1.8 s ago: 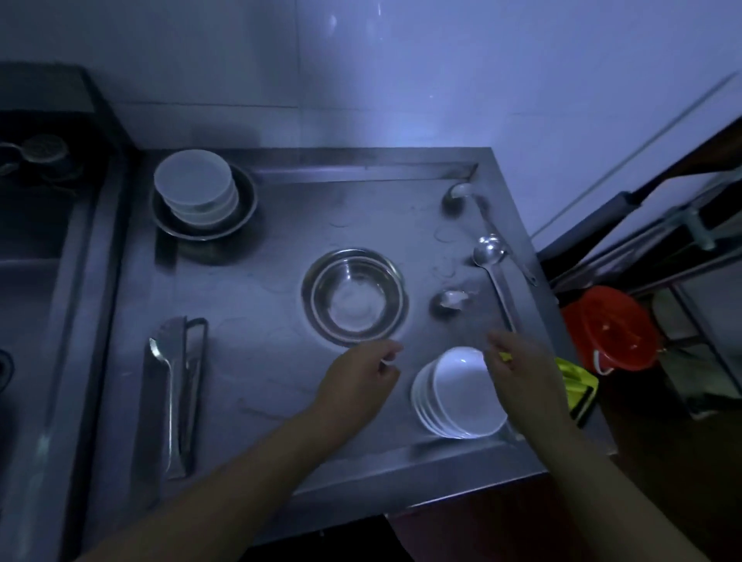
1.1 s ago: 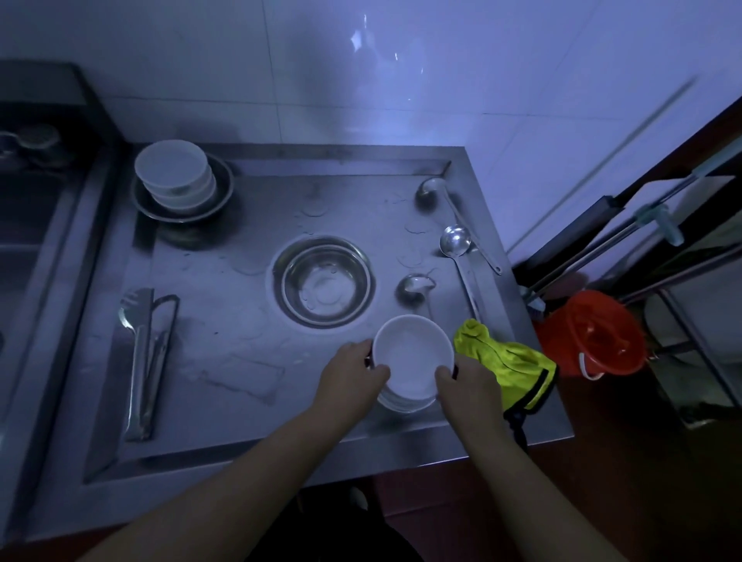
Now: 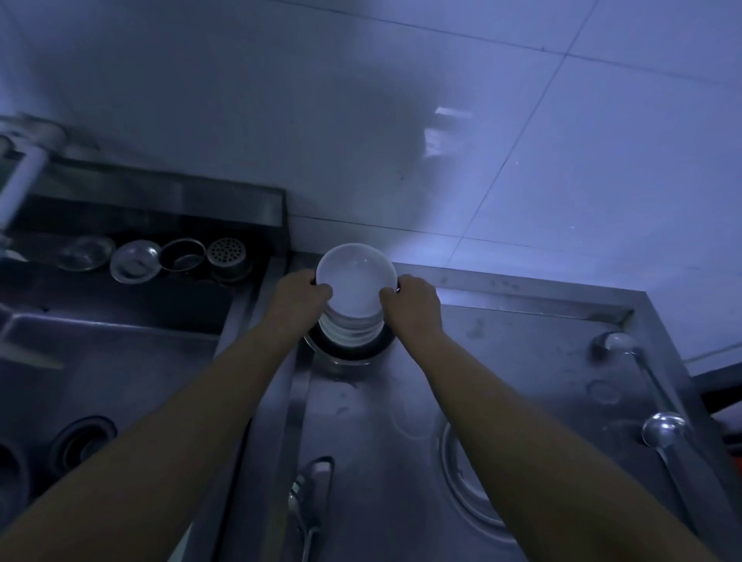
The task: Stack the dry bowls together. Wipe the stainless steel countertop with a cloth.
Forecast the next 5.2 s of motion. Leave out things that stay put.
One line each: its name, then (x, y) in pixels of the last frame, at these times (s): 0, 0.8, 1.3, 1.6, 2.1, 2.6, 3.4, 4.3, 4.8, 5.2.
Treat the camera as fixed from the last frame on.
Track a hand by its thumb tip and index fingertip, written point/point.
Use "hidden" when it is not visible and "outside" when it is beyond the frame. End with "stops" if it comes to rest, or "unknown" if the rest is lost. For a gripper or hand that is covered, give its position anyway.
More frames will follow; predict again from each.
white ceramic bowls: outside outside outside outside (578, 554) (410, 308) (361, 265) stops
left hand: (328, 292)/(329, 297) (392, 390)/(390, 351) outside outside outside/(581, 557) (391, 341)/(366, 297) (336, 289)/(337, 278) outside outside outside
right hand: (390, 291)/(397, 302) (460, 372)/(450, 358) outside outside outside (468, 318)/(462, 322) (409, 274)/(406, 299) outside outside outside

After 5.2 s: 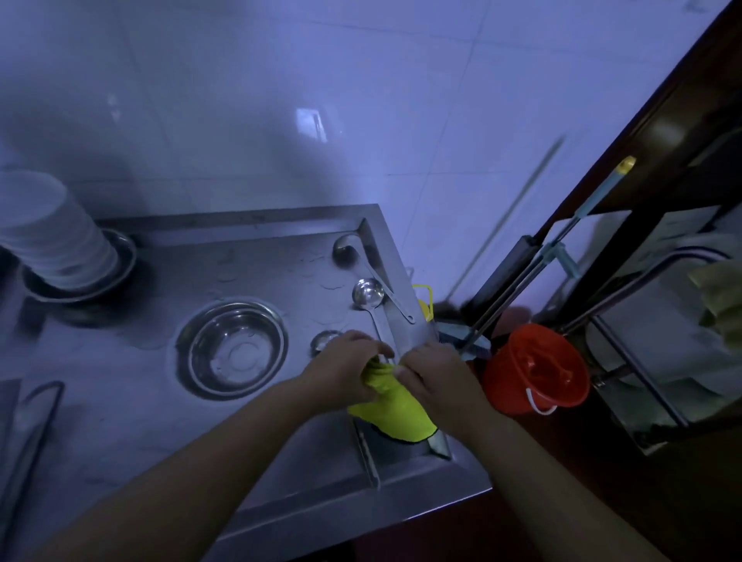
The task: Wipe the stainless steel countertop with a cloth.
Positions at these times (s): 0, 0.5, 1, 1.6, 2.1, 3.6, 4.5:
yellow cloth with black trim: (392, 408) (213, 392) (155, 469) (129, 362) (103, 478) outside outside
steel tongs: (23, 452) (23, 452) (23, 452) (20, 431) outside outside outside
left hand: (374, 391)/(391, 353) (158, 399)/(172, 377) (19, 537)/(33, 508) outside outside outside outside
right hand: (394, 367)/(407, 379) (243, 389)/(246, 374) (166, 501)/(141, 493) (94, 360)/(91, 330) (75, 493)/(71, 438) outside outside

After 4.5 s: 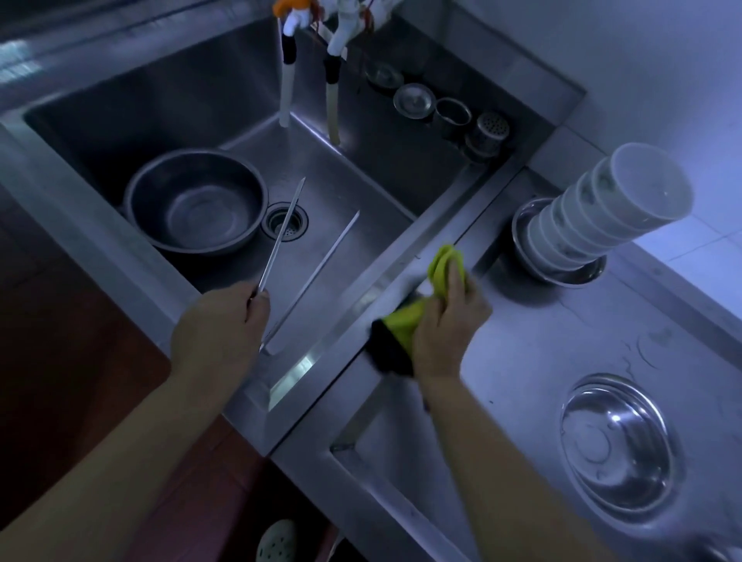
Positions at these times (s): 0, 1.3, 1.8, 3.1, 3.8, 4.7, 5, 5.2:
yellow cloth with black trim: (417, 313) (422, 557) (464, 392) (601, 344) (596, 337) (642, 323) (714, 375) (725, 395)
steel tongs: (299, 261) (322, 367) (430, 356) (531, 361) hidden hidden (585, 377) (585, 377)
left hand: (258, 288)/(253, 314) (281, 384)/(273, 409) (383, 373)/(375, 403) (495, 368)/(476, 365) (528, 270)/(540, 276) (534, 277)/(531, 273) (571, 325)/(577, 318) (587, 336)/(601, 329)
right hand: (442, 298)/(456, 263) (372, 553)/(390, 486) (421, 383)/(438, 340) (573, 322)/(594, 298) (574, 312)/(580, 292) (616, 304)/(629, 278) (686, 353)/(697, 329) (699, 366)/(724, 352)

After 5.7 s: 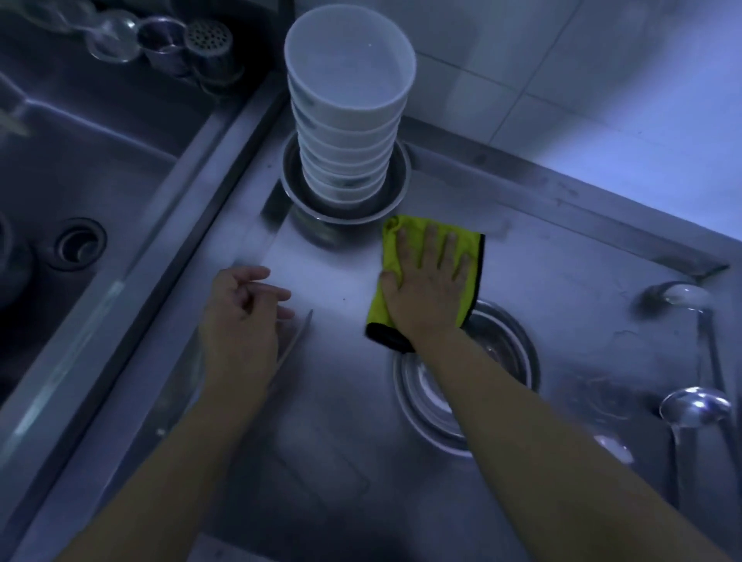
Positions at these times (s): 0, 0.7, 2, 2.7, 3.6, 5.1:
yellow cloth with black trim: (427, 282) (323, 470) (256, 468) (357, 508) (386, 543) outside
steel tongs: (288, 345) (288, 345) (21, 470) (345, 445) (224, 521) (254, 386)
left hand: (264, 290)/(268, 274) (216, 388)/(204, 375) (71, 507)/(18, 457) (314, 506)/(320, 453) outside (206, 477)/(209, 425)
right hand: (389, 271)/(405, 230) (270, 466)/(292, 406) (207, 488)/(201, 433) (362, 478)/(373, 434) (356, 531)/(379, 478) (377, 560)/(379, 495)

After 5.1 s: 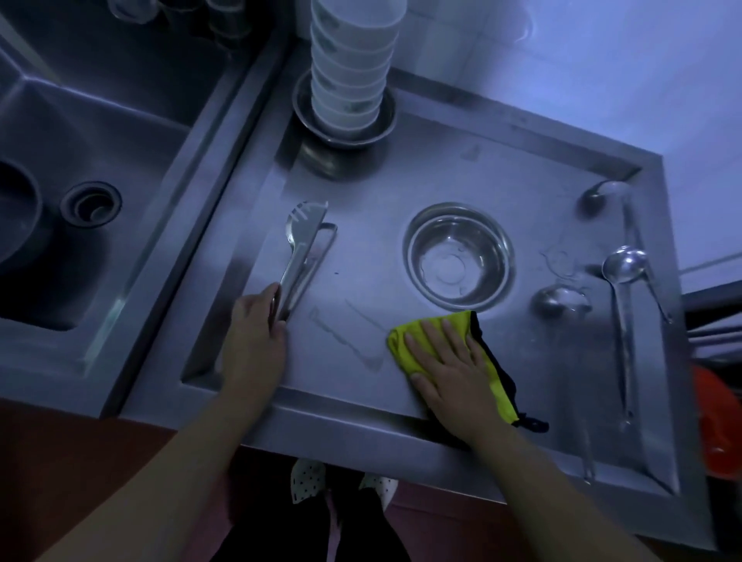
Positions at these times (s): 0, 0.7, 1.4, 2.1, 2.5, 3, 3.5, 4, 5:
yellow cloth with black trim: (454, 365) (484, 253) (505, 265) (471, 282) (473, 283) (481, 314) (397, 297) (367, 391) (537, 401)
steel tongs: (300, 264) (303, 268) (303, 268) (303, 268) (303, 268) (303, 268) (303, 268) (298, 265) (269, 271)
left hand: (276, 325)/(273, 286) (427, 283)/(421, 277) (435, 279)/(423, 283) (440, 286)/(427, 277) (442, 284)/(429, 275) (439, 278)/(428, 270) (270, 288)/(277, 276) (278, 345)/(285, 324) (469, 396)/(488, 372)
right hand: (412, 372)/(407, 332) (466, 238)/(483, 231) (467, 261)/(457, 264) (462, 281)/(459, 274) (467, 274)/(455, 265) (473, 292)/(469, 287) (365, 304)/(379, 269) (328, 407)/(331, 356) (502, 402)/(530, 354)

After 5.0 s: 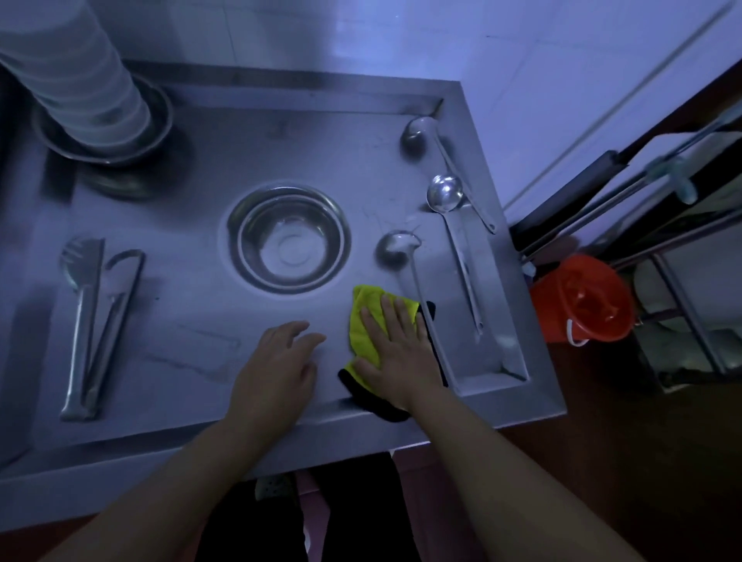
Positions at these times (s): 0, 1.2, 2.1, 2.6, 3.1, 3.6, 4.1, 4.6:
yellow cloth with black trim: (385, 345) (431, 329) (440, 323) (442, 326) (434, 296) (396, 183) (397, 262) (259, 145)
steel ladle: (401, 249) (408, 206) (399, 182) (413, 184) (380, 169) (274, 183) (238, 222) (222, 181)
shiny steel ladle: (445, 197) (445, 197) (415, 166) (425, 170) (380, 160) (282, 174) (238, 210) (222, 168)
steel ladle with holed handle: (421, 133) (421, 133) (421, 133) (411, 144) (359, 160) (273, 179) (238, 210) (221, 175)
left hand: (302, 369)/(317, 339) (404, 209)/(415, 199) (411, 159)/(420, 152) (418, 151)/(413, 161) (365, 133)/(358, 137) (269, 210)/(249, 225) (231, 239)/(233, 260) (221, 192)/(222, 210)
right hand: (356, 358)/(365, 305) (421, 360)/(402, 310) (430, 355)/(409, 316) (430, 354)/(411, 307) (419, 323)/(400, 280) (372, 198)/(367, 161) (367, 280)/(365, 240) (235, 162)/(221, 129)

